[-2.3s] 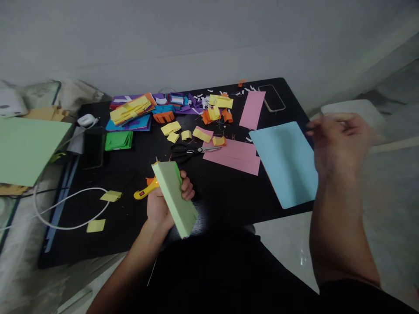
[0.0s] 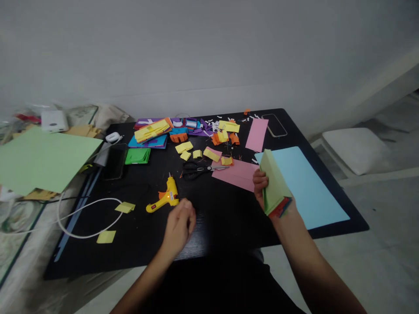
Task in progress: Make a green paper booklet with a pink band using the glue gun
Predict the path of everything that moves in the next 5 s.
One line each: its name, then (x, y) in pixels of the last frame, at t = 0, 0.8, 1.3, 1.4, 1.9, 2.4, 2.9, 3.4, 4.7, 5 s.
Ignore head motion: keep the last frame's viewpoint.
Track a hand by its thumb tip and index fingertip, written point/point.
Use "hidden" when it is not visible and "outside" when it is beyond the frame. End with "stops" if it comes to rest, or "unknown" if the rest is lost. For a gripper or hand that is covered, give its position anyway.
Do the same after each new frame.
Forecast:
green folded paper booklet: (275, 183) (233, 213) (248, 194) (243, 198) (230, 199) (230, 203) (222, 207) (217, 207) stops
pink paper strip: (236, 174) (236, 174) (236, 174) (236, 174) (236, 174) (236, 174) (236, 174) (237, 174) (258, 137) (188, 102)
left hand: (192, 202)/(193, 220) (233, 219)/(223, 236) (211, 242)/(190, 266) (183, 225)/(170, 263) (240, 237)/(238, 233) (199, 215)/(202, 251) (227, 232)/(228, 209) (218, 231)/(223, 208) (203, 191)/(207, 181) (189, 126)/(189, 125)
right hand: (259, 171)/(260, 170) (236, 186)/(231, 193) (250, 175)/(244, 184) (245, 178)/(240, 186) (240, 178)/(235, 183) (235, 177)/(234, 183) (223, 188)/(224, 185) (240, 180)/(239, 169) (273, 141)/(273, 131) (215, 125)/(210, 119)

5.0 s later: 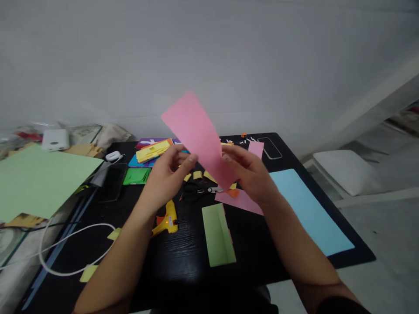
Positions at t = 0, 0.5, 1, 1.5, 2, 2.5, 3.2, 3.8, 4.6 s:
pink paper strip: (201, 140) (209, 167) (214, 176) (223, 176) (221, 172) (220, 169) (205, 177) (221, 191) (222, 189)
left hand: (197, 155)/(195, 151) (209, 166)/(210, 161) (203, 164)/(207, 160) (196, 165)/(210, 166) (209, 166)/(204, 159) (209, 167)/(202, 157) (173, 136)/(199, 151) (226, 193)/(229, 184) (224, 190)/(223, 181)
right hand: (222, 156)/(216, 149) (214, 172)/(216, 169) (230, 153)/(219, 161) (218, 175)/(218, 158) (218, 172)/(217, 161) (222, 166)/(222, 163) (233, 158)/(233, 159) (228, 172)/(225, 171) (222, 170)/(225, 166)

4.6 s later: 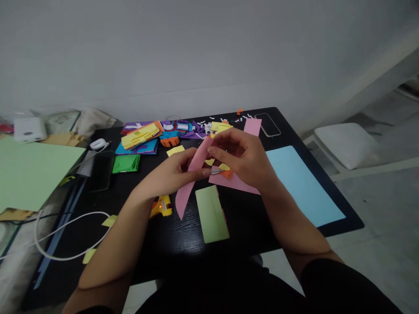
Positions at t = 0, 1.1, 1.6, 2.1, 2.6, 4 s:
pink paper strip: (193, 172) (165, 147) (160, 145) (165, 147) (169, 150) (191, 171)
left hand: (211, 172)/(212, 162) (175, 134)/(183, 154) (167, 133)/(179, 154) (173, 136)/(182, 156) (180, 140)/(187, 159) (207, 159)/(209, 168)
right hand: (205, 150)/(211, 146) (196, 189)/(198, 190) (394, 12)/(352, 26) (222, 202)/(220, 196) (297, 109)/(296, 119) (205, 145)/(205, 143)

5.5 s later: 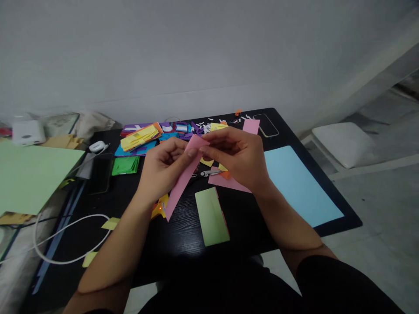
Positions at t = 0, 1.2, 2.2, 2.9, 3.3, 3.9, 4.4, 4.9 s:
pink paper strip: (185, 173) (183, 180) (183, 180) (188, 177) (192, 182) (195, 132) (205, 173) (205, 176)
left hand: (200, 150)/(197, 154) (194, 152)/(189, 157) (195, 155)/(192, 156) (191, 149)/(192, 155) (201, 153)/(198, 160) (170, 141)/(167, 147) (197, 162)/(190, 168) (197, 156)/(189, 166)
right hand: (197, 151)/(201, 141) (195, 159)/(196, 151) (195, 165)/(198, 156) (200, 153)/(205, 154) (194, 151)/(201, 155) (241, 108)/(239, 119) (192, 157)/(192, 157) (193, 150)/(196, 153)

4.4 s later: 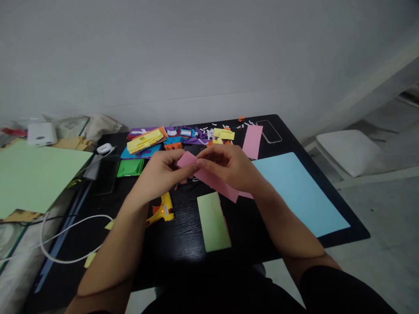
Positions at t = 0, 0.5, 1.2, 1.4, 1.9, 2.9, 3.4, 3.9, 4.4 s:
pink paper strip: (208, 177) (208, 180) (208, 181) (210, 182) (210, 177) (189, 153) (192, 171) (189, 177) (189, 180)
left hand: (200, 166)/(193, 171) (201, 160)/(192, 170) (201, 160)/(193, 172) (200, 157)/(193, 170) (194, 154)/(186, 167) (157, 144)/(156, 150) (199, 160)/(196, 167) (202, 159)/(198, 167) (203, 159)/(197, 170)
right hand: (196, 161)/(196, 162) (197, 155)/(200, 157) (198, 151)/(199, 157) (197, 156)/(197, 161) (195, 158)/(196, 167) (218, 143)/(221, 154) (207, 148)/(212, 153) (209, 144)/(211, 150) (207, 145)/(213, 154)

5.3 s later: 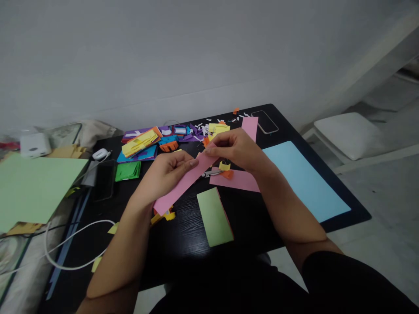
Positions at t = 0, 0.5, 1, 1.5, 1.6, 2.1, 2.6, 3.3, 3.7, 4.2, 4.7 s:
green folded paper booklet: (215, 216) (215, 216) (215, 216) (215, 216) (215, 216) (215, 216) (237, 206) (242, 205) stops
pink paper strip: (186, 181) (197, 163) (199, 148) (196, 163) (197, 165) (188, 201) (197, 235) (194, 238) stops
left hand: (199, 161)/(190, 173) (197, 159)/(190, 171) (174, 153)/(171, 166) (198, 157)/(199, 159) (200, 158)/(201, 162) (203, 183)/(197, 193) (205, 221)/(207, 228) (211, 258)/(209, 232) (189, 266)/(182, 238) (184, 268)/(176, 242) (193, 261)/(185, 234)
right hand: (200, 153)/(207, 154) (208, 141)/(216, 145) (222, 128)/(226, 132) (200, 152)/(202, 153) (199, 155)/(201, 155) (242, 156)/(243, 157) (242, 216)/(229, 210) (224, 245)/(210, 233) (226, 246)/(211, 234) (186, 269)/(180, 246) (216, 252)/(208, 229)

